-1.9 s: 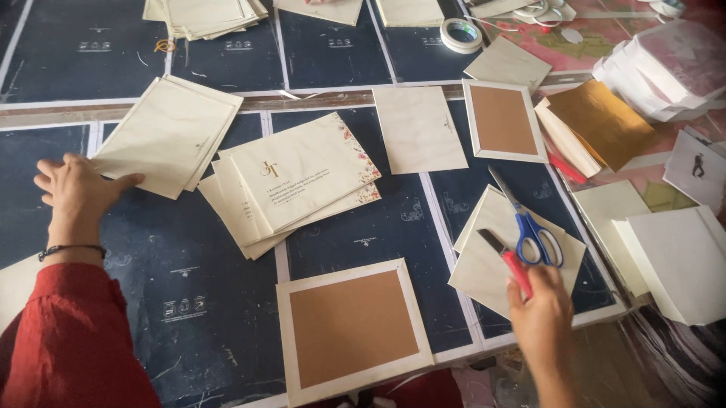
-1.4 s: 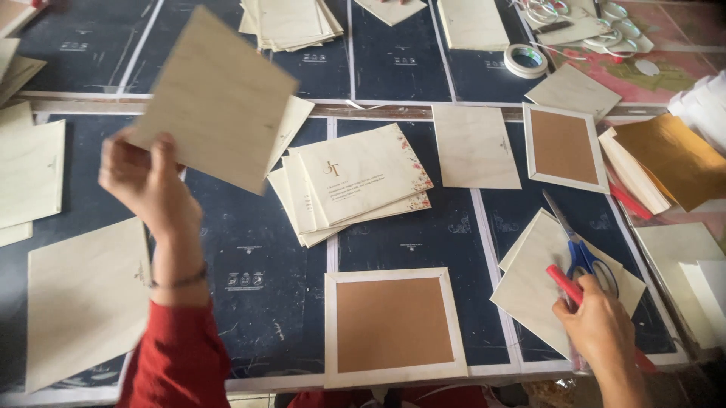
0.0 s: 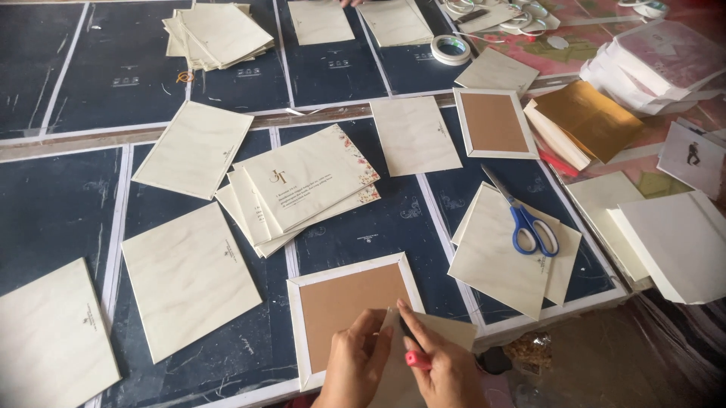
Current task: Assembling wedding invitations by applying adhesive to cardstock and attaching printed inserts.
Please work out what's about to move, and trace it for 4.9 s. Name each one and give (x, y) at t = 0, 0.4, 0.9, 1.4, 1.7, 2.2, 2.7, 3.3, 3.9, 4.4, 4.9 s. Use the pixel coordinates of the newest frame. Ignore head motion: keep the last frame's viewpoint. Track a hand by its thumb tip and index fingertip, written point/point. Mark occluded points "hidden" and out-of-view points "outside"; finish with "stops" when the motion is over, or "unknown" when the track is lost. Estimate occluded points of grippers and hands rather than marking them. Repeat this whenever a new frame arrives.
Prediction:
cream floral printed invitation card: (429, 351) (411, 358) (354, 273) (322, 234) (330, 292) (364, 302) (355, 320) (350, 321) (346, 313) stops
red utility cutter: (417, 360) (454, 385) (498, 345) (540, 307) (564, 285) (499, 325) (473, 341) (464, 334) (458, 331) (452, 316) (449, 322)
flat knife with brown wrapped handle: (408, 333) (431, 365) (470, 319) (506, 277) (526, 253) (503, 258) stops
left hand: (390, 333)/(392, 329) (381, 341)/(395, 323) (319, 281)/(303, 237) (298, 278)/(265, 226) (277, 270)/(272, 267) (301, 311)/(294, 276) (306, 353)/(301, 356) (306, 353)/(301, 357) (300, 357)/(293, 362) stops
right hand: (407, 344)/(402, 306) (432, 375)/(415, 340) unknown

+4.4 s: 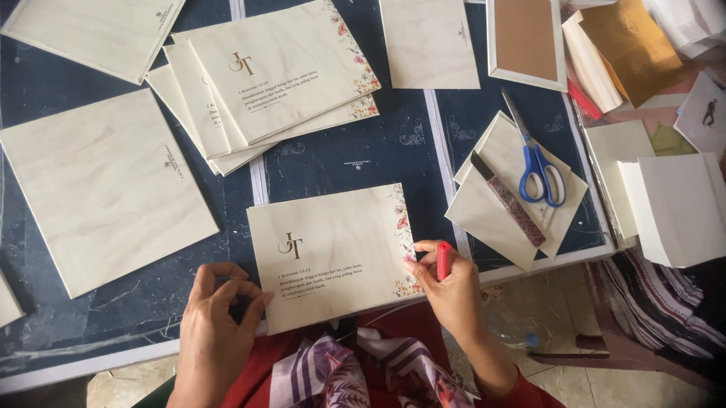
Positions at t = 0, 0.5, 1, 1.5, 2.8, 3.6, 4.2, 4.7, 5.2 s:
cream floral printed invitation card: (336, 257) (335, 259) (336, 261) (335, 262) (344, 256) (347, 268) (351, 260) (354, 255) (362, 250)
red utility cutter: (445, 263) (441, 268) (434, 236) (396, 231) (340, 326) (459, 265) (439, 266) (435, 248) (440, 244)
left hand: (267, 298)/(259, 302) (266, 300)/(259, 304) (269, 301)/(265, 272) (286, 318)/(265, 269) (275, 237)/(259, 214) (280, 235)/(271, 234) (271, 237)/(250, 246) (278, 258)/(267, 245) (279, 234)/(266, 218)
right hand: (408, 265)/(413, 252) (407, 268)/(414, 254) (425, 248)/(439, 229) (389, 215)/(388, 196) (330, 323)/(350, 326) (414, 263)/(437, 244) (410, 250)/(421, 250) (408, 244)/(418, 239) (421, 262)/(421, 225)

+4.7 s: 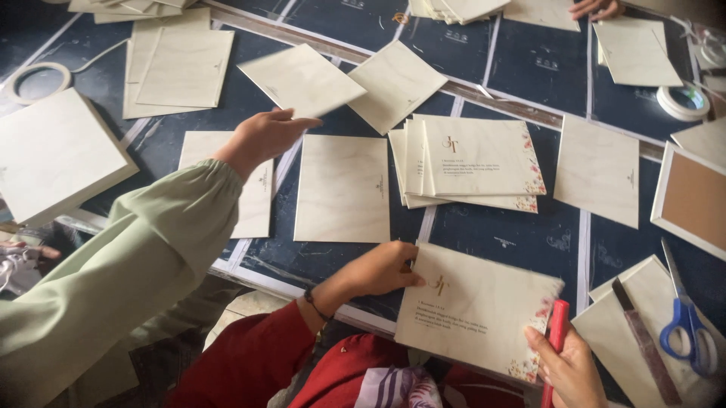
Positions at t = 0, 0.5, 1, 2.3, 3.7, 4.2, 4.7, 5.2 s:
cream floral printed invitation card: (479, 313) (486, 313) (486, 311) (497, 299) (478, 311) (478, 309) (475, 306) (466, 305)
red utility cutter: (554, 346) (559, 345) (581, 369) (577, 377) (559, 380) (559, 379) (562, 376) (559, 372)
left hand: (424, 283)/(417, 270) (433, 266)/(421, 252) (439, 266)/(425, 240) (423, 296)/(414, 299) (408, 305)/(400, 302) (408, 305)/(400, 300) (405, 306)/(398, 301) (400, 304)/(392, 304)
right hand: (527, 330)/(538, 330) (534, 352)/(544, 320) (550, 345)/(560, 333) (556, 355)/(571, 333) (538, 357)/(550, 332) (538, 357)/(549, 332) (534, 355)/(545, 332) (529, 350)/(535, 354)

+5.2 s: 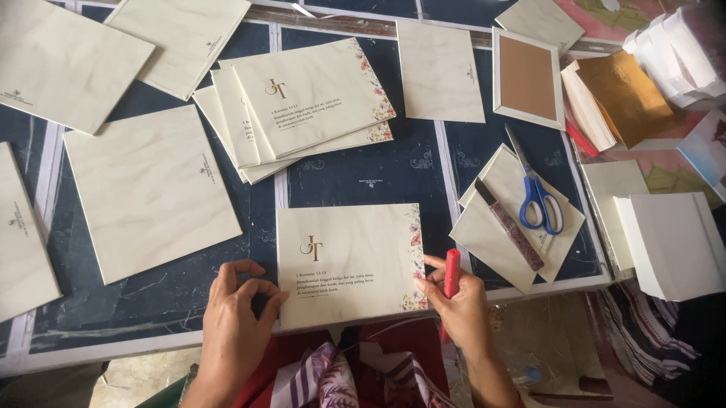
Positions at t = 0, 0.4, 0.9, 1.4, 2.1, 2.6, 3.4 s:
cream floral printed invitation card: (351, 264) (351, 266) (372, 256) (370, 259) (352, 271) (352, 266) (358, 262)
red utility cutter: (449, 290) (449, 278) (461, 263) (458, 264) (441, 276) (421, 278) (314, 229)
left hand: (281, 295)/(274, 297) (281, 296)/(273, 298) (287, 296)/(276, 266) (279, 292)/(281, 255) (284, 296)/(279, 255) (285, 296)/(281, 253) (284, 289)/(283, 266)
right hand: (420, 281)/(427, 282) (418, 282)/(428, 289) (426, 280)/(433, 252) (432, 282)/(430, 249) (419, 280)/(415, 254) (418, 285)/(409, 253) (330, 246)/(312, 207)

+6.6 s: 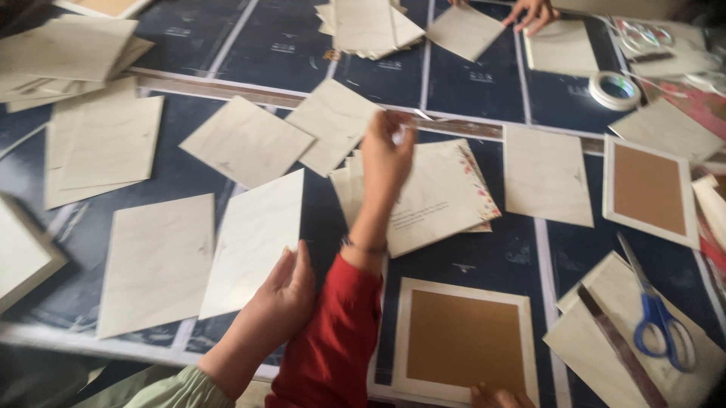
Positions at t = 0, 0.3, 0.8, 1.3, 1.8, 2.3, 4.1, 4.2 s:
red utility cutter: hidden (612, 375) (657, 313) (625, 351) outside outside outside outside
flat knife with brown wrapped handle: (622, 346) (622, 346) (622, 346) (598, 306) outside (513, 393) hidden hidden
cream floral printed invitation card: (334, 125) (334, 125) (319, 134) (374, 197) (501, 344) outside (487, 379) (498, 399)
left hand: (411, 125)/(408, 122) (390, 81)/(383, 78) (321, 125)/(291, 91) unknown
right hand: (482, 404)/(473, 394) (594, 371)/(598, 350) (640, 317)/(656, 305) (587, 338)/(610, 321) (641, 391)/(611, 356) (493, 392)/(508, 346) outside outside/(603, 379)

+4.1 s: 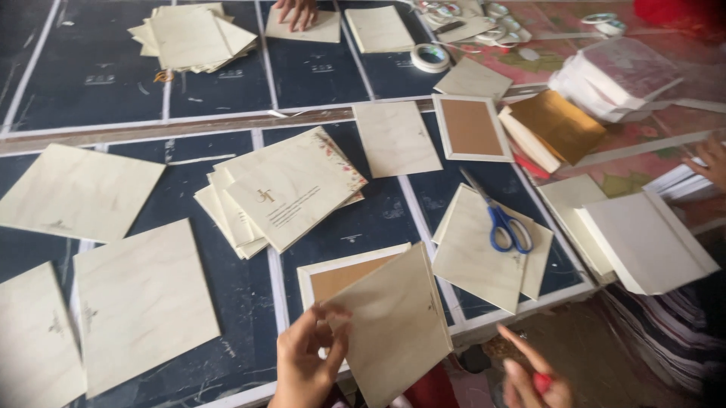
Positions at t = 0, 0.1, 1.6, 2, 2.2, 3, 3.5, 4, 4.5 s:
red utility cutter: (542, 383) (507, 348) hidden (549, 360) (538, 281) (476, 325) (461, 323) stops
flat knife with brown wrapped handle: hidden hidden hidden (537, 336) (487, 257) (478, 265) stops
cream floral printed invitation card: (388, 325) (402, 338) (279, 217) (268, 241) (274, 269) (387, 292) (374, 298) (373, 298) (363, 301)
left hand: (347, 327)/(346, 323) (355, 347)/(363, 341) (239, 265)/(203, 245) (233, 318)/(188, 252) (231, 307)/(211, 275) (314, 324)/(307, 327) (314, 330)/(306, 333) (314, 330)/(306, 333) (309, 333)/(300, 337)
right hand: (511, 362)/(501, 331) (475, 331)/(475, 286) unknown

